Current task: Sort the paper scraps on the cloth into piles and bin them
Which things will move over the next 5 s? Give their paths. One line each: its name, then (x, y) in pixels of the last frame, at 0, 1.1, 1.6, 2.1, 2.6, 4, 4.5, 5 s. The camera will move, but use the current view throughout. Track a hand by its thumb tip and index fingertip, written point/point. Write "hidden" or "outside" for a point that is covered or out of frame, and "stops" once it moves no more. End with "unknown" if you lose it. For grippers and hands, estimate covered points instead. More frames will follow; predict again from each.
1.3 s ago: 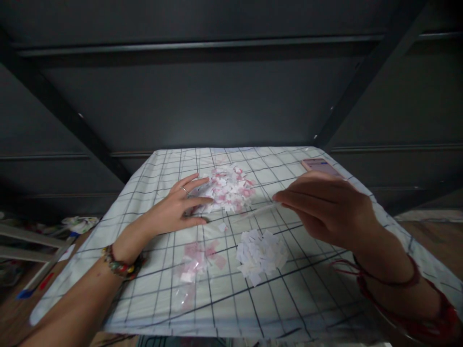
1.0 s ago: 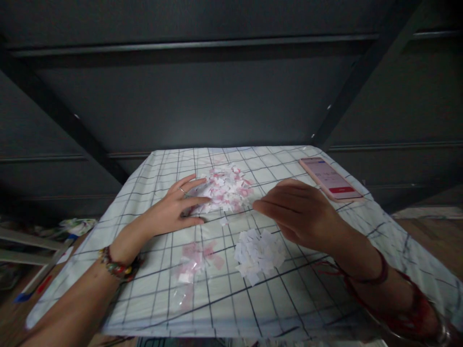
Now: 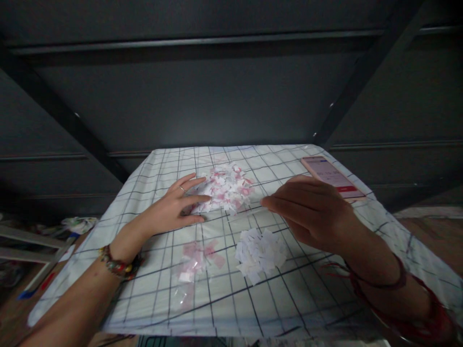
white feather-like sorting tool: (252, 210) (250, 218) (247, 216) (271, 193) (268, 196) (268, 190) (264, 194) (269, 198)
left hand: (203, 220)/(210, 201) (203, 219)/(210, 201) (204, 218)/(210, 201) (205, 227)/(212, 215) stops
right hand: (281, 202)/(263, 208) (281, 209)/(263, 218) (273, 210)/(256, 216) (295, 185)/(283, 191) (294, 187)/(285, 194) (296, 185)/(280, 189) (291, 189)/(276, 192) (294, 189)/(279, 197)

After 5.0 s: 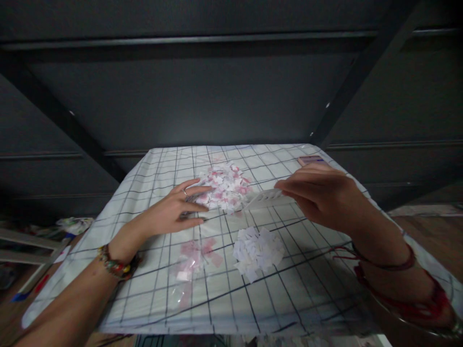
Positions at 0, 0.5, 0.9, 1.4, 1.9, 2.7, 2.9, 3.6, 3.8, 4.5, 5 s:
white feather-like sorting tool: (265, 197) (253, 204) (250, 210) (243, 222) (241, 216) (254, 200) (258, 204) (243, 199) (249, 198) (256, 200) (265, 205)
left hand: (202, 221)/(209, 213) (202, 221)/(209, 213) (202, 221)/(208, 214) (203, 219)/(209, 214) (204, 223)/(210, 209) (201, 218)/(195, 174) (200, 219)/(196, 175) (205, 223)/(212, 216) (204, 220)/(213, 214) stops
right hand: (289, 188)/(275, 195) (283, 196)/(267, 202) (275, 203)/(260, 209) (269, 212)/(257, 220) (269, 212)/(255, 217) (282, 194)/(264, 198) (280, 195)/(265, 201) (271, 193)/(256, 201) (274, 193)/(258, 197) (286, 190)/(267, 197) (287, 188)/(276, 198)

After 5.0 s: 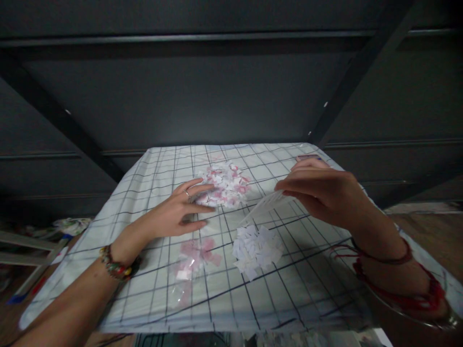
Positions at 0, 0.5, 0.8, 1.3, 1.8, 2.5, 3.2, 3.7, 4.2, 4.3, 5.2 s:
white feather-like sorting tool: (265, 203) (260, 195) (262, 195) (268, 193) (267, 188) (268, 201) (271, 187) (261, 192) (260, 196) (258, 192) (255, 201)
right hand: (287, 186)/(276, 197) (286, 184)/(270, 190) (289, 185)/(276, 192) (293, 182)/(280, 190) (295, 181)/(280, 188) (292, 188)/(283, 198) (295, 179)/(281, 186) (288, 185)/(274, 191) (285, 187)/(269, 190) (286, 186)/(269, 189) (283, 190)/(266, 195)

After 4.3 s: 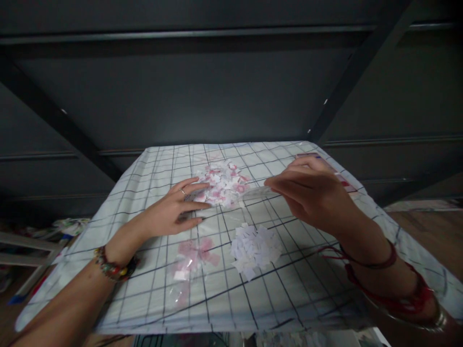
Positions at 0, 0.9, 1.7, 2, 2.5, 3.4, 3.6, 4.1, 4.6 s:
white feather-like sorting tool: (255, 192) (251, 201) (251, 203) (254, 206) (246, 205) (246, 199) (250, 196) (252, 198) (248, 204)
right hand: (282, 185)/(265, 188) (279, 189)/(263, 194) (279, 191)/(263, 198) (281, 191)/(264, 198) (274, 193)/(256, 198) (275, 192)/(260, 199) (274, 192)/(257, 197) (279, 190)/(264, 196) (279, 192)/(261, 201)

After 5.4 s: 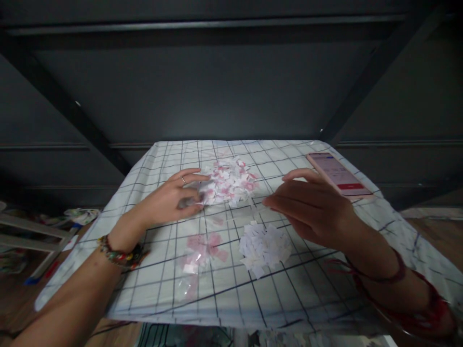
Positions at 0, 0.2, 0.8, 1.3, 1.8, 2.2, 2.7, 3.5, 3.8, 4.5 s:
white feather-like sorting tool: (253, 210) (253, 200) (230, 220) (236, 222) (276, 180) (257, 193) (276, 199) (280, 191) (272, 196) (270, 200)
left hand: (203, 205)/(201, 205) (194, 187)/(187, 190) (198, 220)/(197, 176) (199, 221)/(200, 178) (201, 218)/(202, 175) unknown
right hand: (283, 198)/(267, 206) (276, 196)/(263, 200) (256, 215)/(244, 220) (268, 214)/(256, 220) (305, 176)/(291, 182) (288, 189)/(272, 196) (302, 182)/(291, 193) (308, 179)/(298, 190) (299, 186)/(285, 192) (301, 189)/(281, 196)

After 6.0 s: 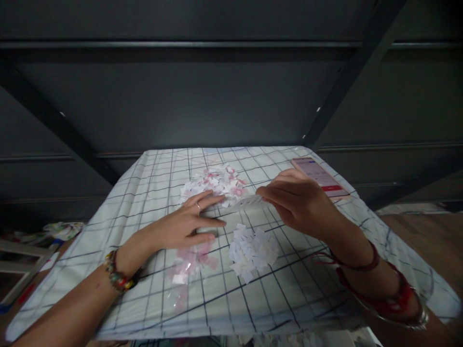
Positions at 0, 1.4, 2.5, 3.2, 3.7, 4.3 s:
white feather-like sorting tool: (247, 200) (252, 201) (231, 217) (231, 205) (230, 203) (228, 217)
left hand: (215, 240)/(226, 227) (196, 211)/(209, 211) (193, 212)/(201, 210) stops
right hand: (273, 195)/(257, 200) (277, 192)/(264, 199) (262, 209)/(243, 214) (260, 199)/(243, 204) (257, 199)/(242, 205) (252, 208)/(239, 216)

